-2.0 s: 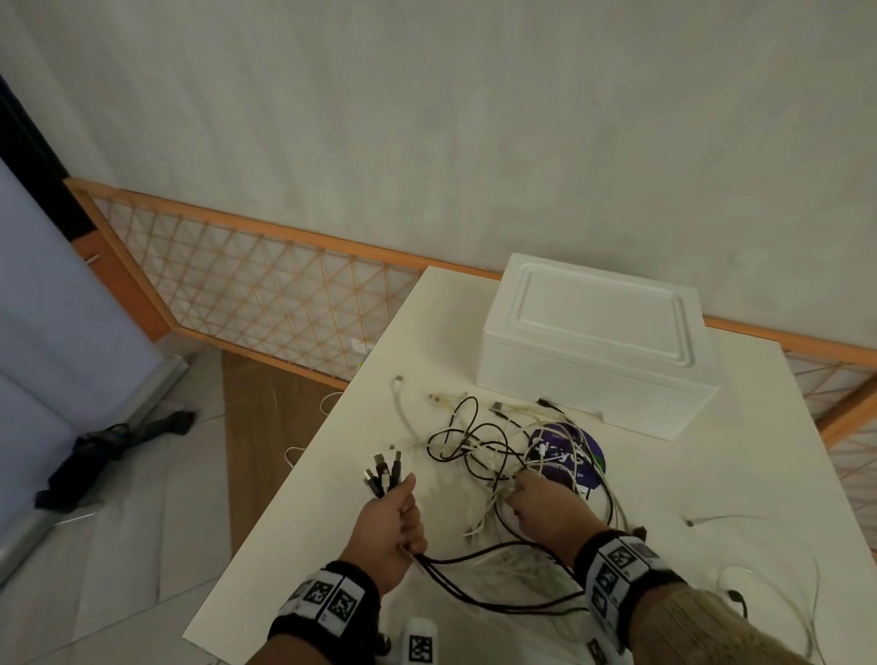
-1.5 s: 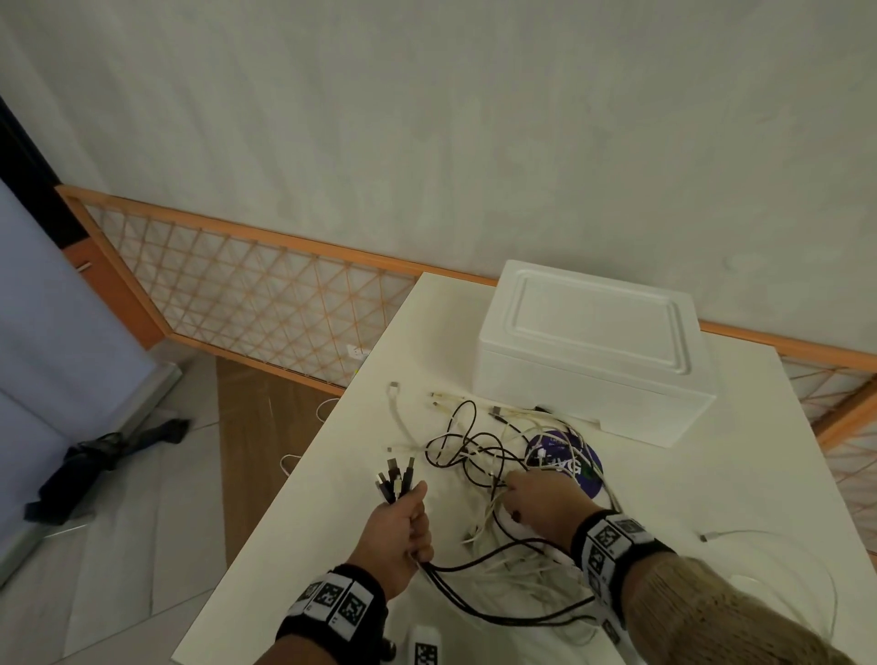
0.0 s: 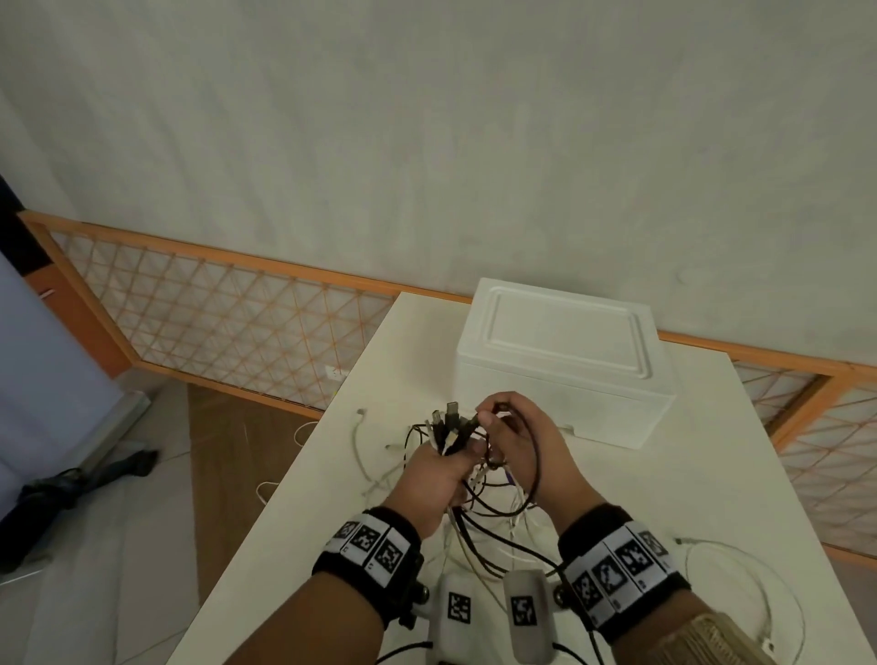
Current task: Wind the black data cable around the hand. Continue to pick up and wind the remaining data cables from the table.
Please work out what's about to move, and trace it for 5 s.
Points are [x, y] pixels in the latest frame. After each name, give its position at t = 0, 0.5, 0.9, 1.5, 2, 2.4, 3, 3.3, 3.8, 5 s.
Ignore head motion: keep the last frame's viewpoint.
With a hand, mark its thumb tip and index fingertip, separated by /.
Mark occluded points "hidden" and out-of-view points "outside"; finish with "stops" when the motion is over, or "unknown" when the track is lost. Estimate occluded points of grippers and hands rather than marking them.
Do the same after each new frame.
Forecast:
bundle of black and white data cables: [459, 518] [455, 498] [447, 506] [459, 502] [463, 534] [432, 507] [416, 524] [458, 495] [477, 502] [432, 562]
black data cable: [532, 446] [532, 401] [472, 391] [601, 402] [514, 361] [490, 296] [640, 578] outside stops
left hand: [480, 442]/[482, 450] [446, 416]/[459, 430] [421, 428]/[434, 418] [455, 422]/[468, 432] [487, 476]/[485, 461] [405, 428]/[413, 442] [397, 443]/[383, 469] [451, 425]/[454, 466] [383, 410]/[380, 461] [305, 456]/[308, 495]
right hand: [479, 413]/[478, 416] [495, 479]/[494, 486] [496, 408]/[491, 423] [475, 444]/[455, 442] [486, 389]/[479, 401] [588, 360]/[583, 371] [659, 475]/[681, 451] [464, 512]/[463, 483] [582, 514]/[584, 507] outside/[684, 658]

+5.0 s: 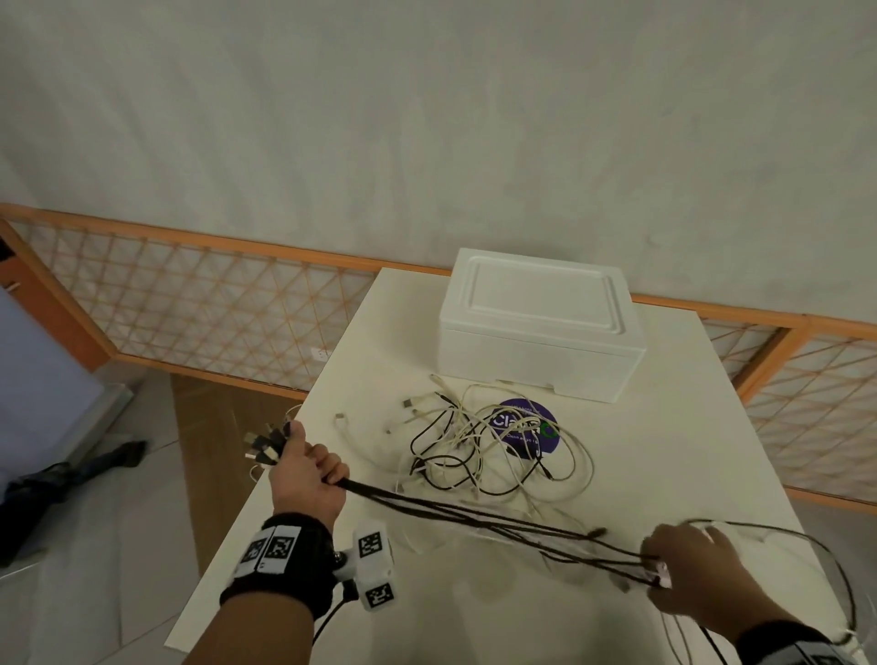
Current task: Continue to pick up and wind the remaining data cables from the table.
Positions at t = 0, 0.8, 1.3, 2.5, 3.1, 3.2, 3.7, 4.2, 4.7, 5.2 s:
bundle of black and white data cables: [425, 509] [376, 491] [395, 504] [426, 460] [374, 539] [366, 540] [324, 595] [361, 550] [371, 548] [374, 556]
tangle of white and black cables: [480, 446] [480, 446] [480, 446] [480, 446] [480, 446] [429, 414] [445, 366] [467, 406] stops
white data cable: hidden hidden hidden hidden hidden hidden hidden [485, 470] [437, 439] [520, 318]
left hand: [298, 420]/[304, 455] [294, 425]/[305, 453] [358, 430]/[347, 454] [284, 367]/[294, 408] [333, 430]/[320, 472] [336, 437]/[321, 477] [337, 495]/[311, 525] [381, 453]/[359, 481] [384, 450]/[372, 475] [398, 472]/[386, 491]
right hand: [667, 645]/[654, 575] [493, 422]/[488, 429] [530, 366]/[526, 359] [579, 526]/[590, 514] [470, 519]/[457, 443] [454, 496]/[450, 455] [483, 389]/[501, 371] [478, 469]/[479, 463] [420, 432]/[423, 440] [528, 321]/[526, 324]

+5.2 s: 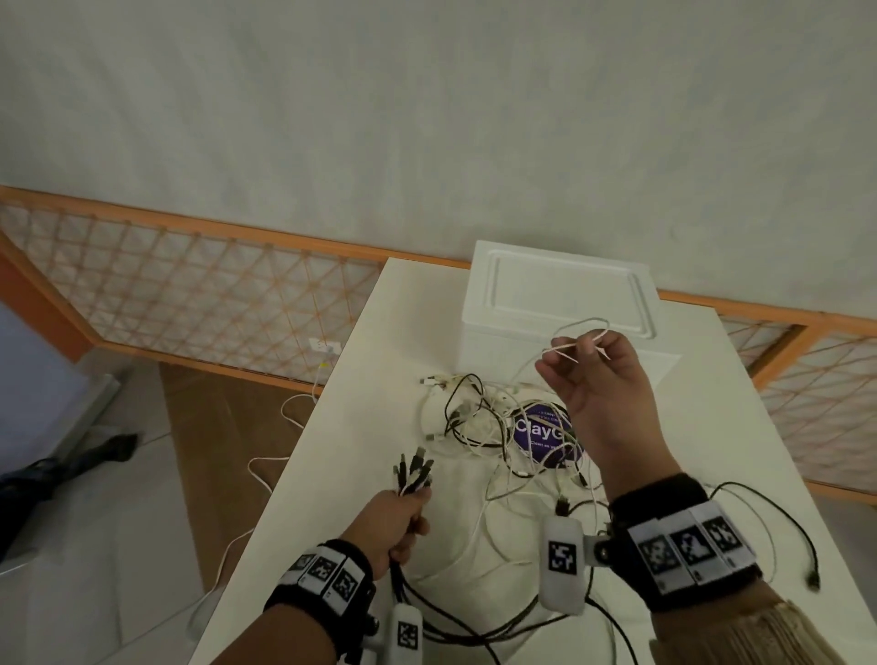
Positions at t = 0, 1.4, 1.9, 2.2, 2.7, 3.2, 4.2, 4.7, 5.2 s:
bundle of black and white data cables: [404, 583] [438, 527] [428, 490] [438, 525] [403, 546] [350, 530] [475, 530] [431, 526] [390, 501]
white data cable: hidden hidden hidden hidden [540, 497] [619, 383] [483, 444] [534, 497] [540, 498]
left hand: [425, 489]/[414, 512] [431, 424]/[439, 474] [285, 379]/[297, 425] [325, 405]/[332, 448] [376, 422]/[364, 462] [365, 533]/[340, 553] [466, 428]/[489, 439] [405, 435]/[418, 437] [344, 413]/[362, 411]
right hand: [583, 339]/[583, 344] [416, 567]/[428, 449] [595, 539]/[585, 522] [567, 598]/[586, 574] [548, 511]/[548, 512] [669, 368]/[642, 372] [506, 436]/[509, 436] [659, 507]/[645, 501] [739, 551]/[725, 542]

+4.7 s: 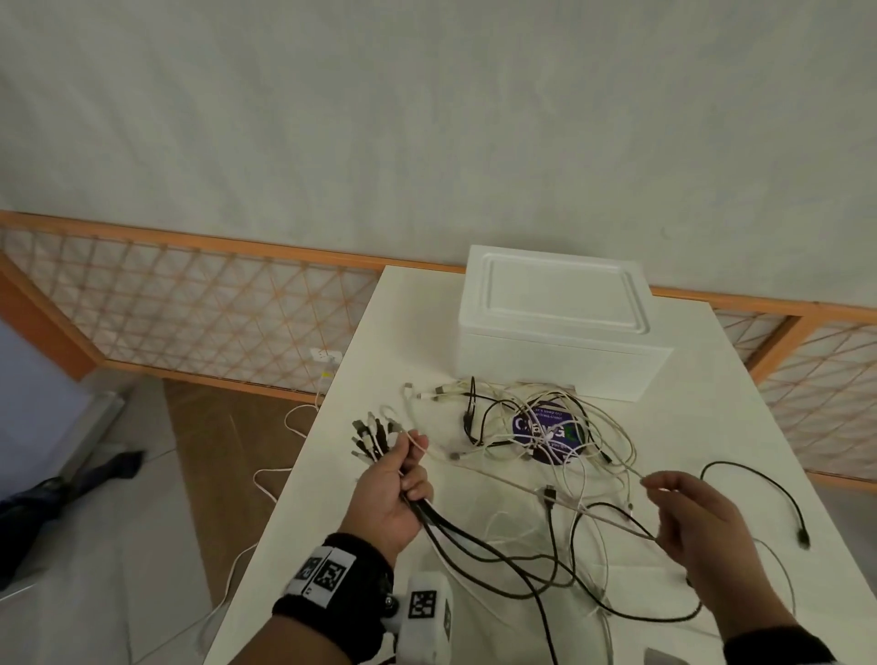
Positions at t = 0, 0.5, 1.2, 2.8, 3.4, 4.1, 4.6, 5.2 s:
bundle of black and white data cables: [434, 522] [394, 500] [370, 516] [415, 524] [407, 489] [459, 538] [408, 576] [419, 534]
white data cable: [534, 491] [541, 492] [567, 489] hidden hidden hidden hidden hidden
left hand: [406, 435]/[419, 436] [346, 416]/[364, 413] [336, 422]/[328, 439] [379, 408]/[381, 459] [273, 388]/[284, 442] [265, 452]/[274, 479] [362, 481]/[360, 513] [416, 458]/[424, 451]
right hand: [657, 495]/[643, 490] [739, 537]/[725, 528] [740, 531]/[733, 539] [682, 457]/[719, 439] [551, 501]/[550, 488] [864, 616]/[848, 602] [531, 474]/[519, 474] [456, 426]/[449, 427]

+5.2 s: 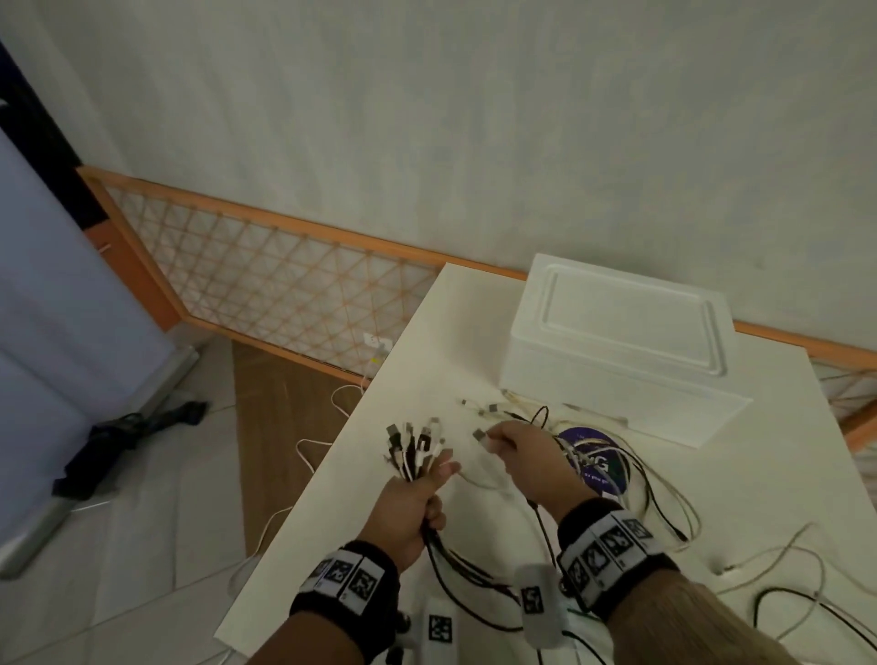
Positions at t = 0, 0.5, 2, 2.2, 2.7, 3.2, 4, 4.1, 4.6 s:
bundle of black and white data cables: [437, 544] [479, 499] [441, 506] [440, 501] [459, 563] [458, 553] [441, 517] [435, 506] [471, 493]
tangle of white and black cables: [582, 455] [582, 455] [582, 455] [582, 455] [582, 455] [582, 455] [582, 455] [571, 449] [540, 450]
left hand: [446, 467]/[454, 462] [472, 415]/[487, 452] [384, 368]/[375, 409] [324, 359]/[323, 403] [408, 462]/[404, 491] [418, 448]/[415, 480] [413, 411]/[406, 441] [392, 393]/[389, 422] [481, 417]/[472, 408]
right hand: [492, 442]/[483, 441] [499, 471]/[481, 452] [508, 569]/[506, 568] [611, 621]/[621, 628] [639, 606]/[641, 591] [572, 514]/[576, 521] [567, 488]/[558, 496] [593, 473]/[587, 480] [560, 390]/[545, 392]

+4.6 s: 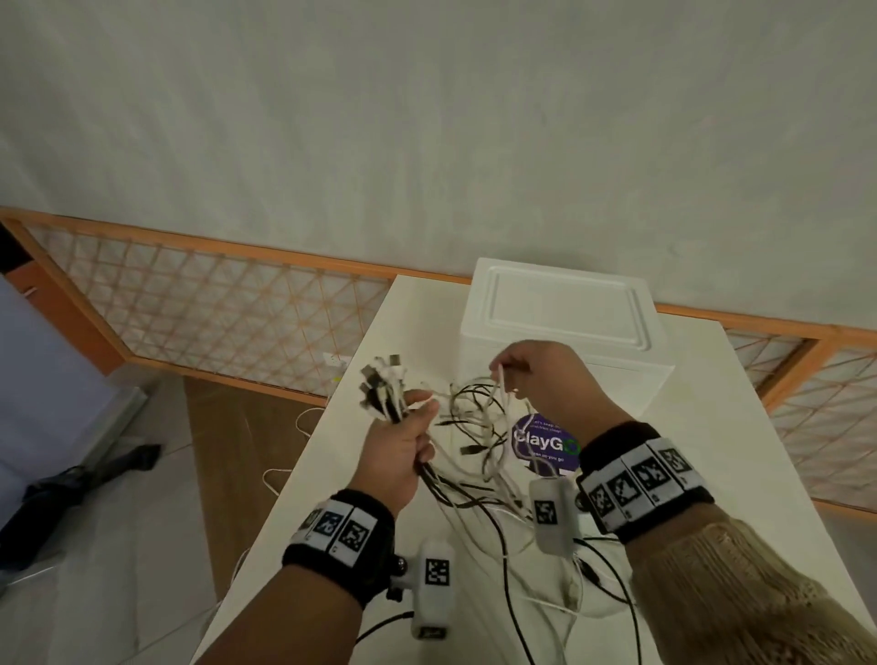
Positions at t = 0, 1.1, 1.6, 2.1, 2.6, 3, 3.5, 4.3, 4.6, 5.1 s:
bundle of black and white data cables: [433, 480] [441, 442] [464, 467] [429, 495] [456, 479] [457, 459] [449, 481] [400, 515] [408, 521] [397, 531]
tangle of white and black cables: [480, 418] [490, 410] [493, 398] [490, 410] [490, 410] [500, 400] [484, 416] [474, 433] stops
left hand: [437, 408]/[427, 401] [432, 352]/[441, 340] [485, 396]/[474, 410] [447, 420]/[439, 430] [486, 418]/[478, 415] [467, 381]/[467, 392] [445, 381]/[465, 387] [406, 424]/[417, 439] [428, 429]/[436, 451] [401, 430]/[398, 459]
right hand: [504, 374]/[491, 377] [498, 393]/[503, 397] [485, 354]/[485, 366] [520, 322]/[512, 332] [486, 333]/[484, 346] [482, 437]/[466, 425] [493, 390]/[489, 392] [800, 456]/[770, 428] [544, 439]/[547, 436] [454, 497]/[476, 475]

